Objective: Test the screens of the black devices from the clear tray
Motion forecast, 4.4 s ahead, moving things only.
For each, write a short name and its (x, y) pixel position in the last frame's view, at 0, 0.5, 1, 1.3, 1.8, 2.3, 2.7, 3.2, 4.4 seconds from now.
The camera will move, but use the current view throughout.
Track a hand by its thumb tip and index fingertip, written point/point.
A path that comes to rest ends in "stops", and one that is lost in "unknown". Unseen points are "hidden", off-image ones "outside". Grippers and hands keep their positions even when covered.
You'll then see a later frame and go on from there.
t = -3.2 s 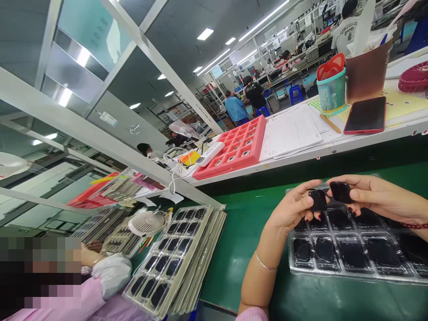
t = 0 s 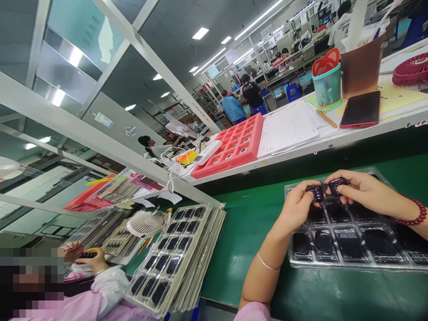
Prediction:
left hand: (315, 194)/(321, 185) (322, 199)/(319, 181) (315, 186)/(323, 187) (323, 201)/(324, 183) (321, 196)/(325, 190) (321, 196)/(325, 190) (321, 197)/(325, 192) (322, 197)/(322, 187) (318, 198)/(318, 185)
right hand: (331, 190)/(325, 186) (330, 197)/(319, 182) (333, 181)/(324, 187) (330, 196)/(321, 181) (329, 192)/(321, 189) (329, 193)/(322, 191) (329, 193)/(322, 191) (330, 194)/(318, 183) (331, 199)/(319, 185)

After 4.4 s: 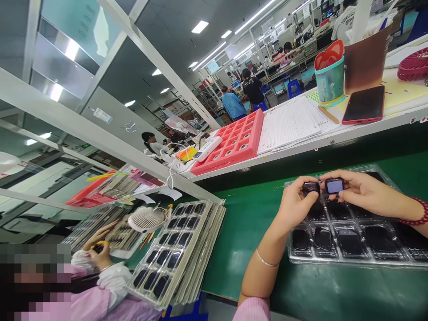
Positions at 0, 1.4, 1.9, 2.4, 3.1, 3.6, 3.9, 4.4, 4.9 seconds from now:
black smartwatch body: (334, 185) (335, 184) (335, 185) (335, 187) (343, 189) (342, 185) (341, 184) (336, 186) (340, 185)
left hand: (319, 195)/(319, 182) (319, 195)/(319, 182) (317, 199)/(318, 181) (322, 195)/(320, 184) (315, 182)/(320, 185) (318, 189)/(320, 179) (320, 195)/(321, 180) stops
right hand: (332, 196)/(319, 182) (332, 190)/(320, 179) (331, 194)/(319, 180) (329, 195)/(317, 182) (334, 187)/(326, 190) (332, 189)/(325, 184) (332, 193)/(324, 182) stops

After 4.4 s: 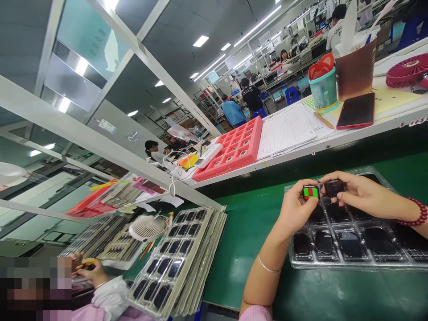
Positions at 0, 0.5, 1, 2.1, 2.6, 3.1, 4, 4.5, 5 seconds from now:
black smartwatch body: (311, 193) (314, 192) (311, 195) (309, 191) (298, 176) (307, 183) (315, 191) stops
black smartwatch body: (334, 188) (337, 187) (337, 189) (334, 187) (342, 165) (334, 178) (339, 184) stops
left hand: (320, 200)/(318, 184) (320, 198)/(321, 180) (321, 192)/(321, 189) (317, 201)/(316, 182) (294, 179)/(306, 172) (319, 196)/(308, 173) (320, 197)/(320, 180) (320, 197)/(320, 180) (318, 192)/(320, 184)
right hand: (332, 198)/(320, 186) (332, 196)/(323, 187) (331, 196)/(321, 190) (331, 196)/(318, 181) (345, 162)/(326, 167) (335, 190)/(322, 169) (332, 194)/(323, 183) (330, 194)/(322, 184) (330, 189)/(323, 186)

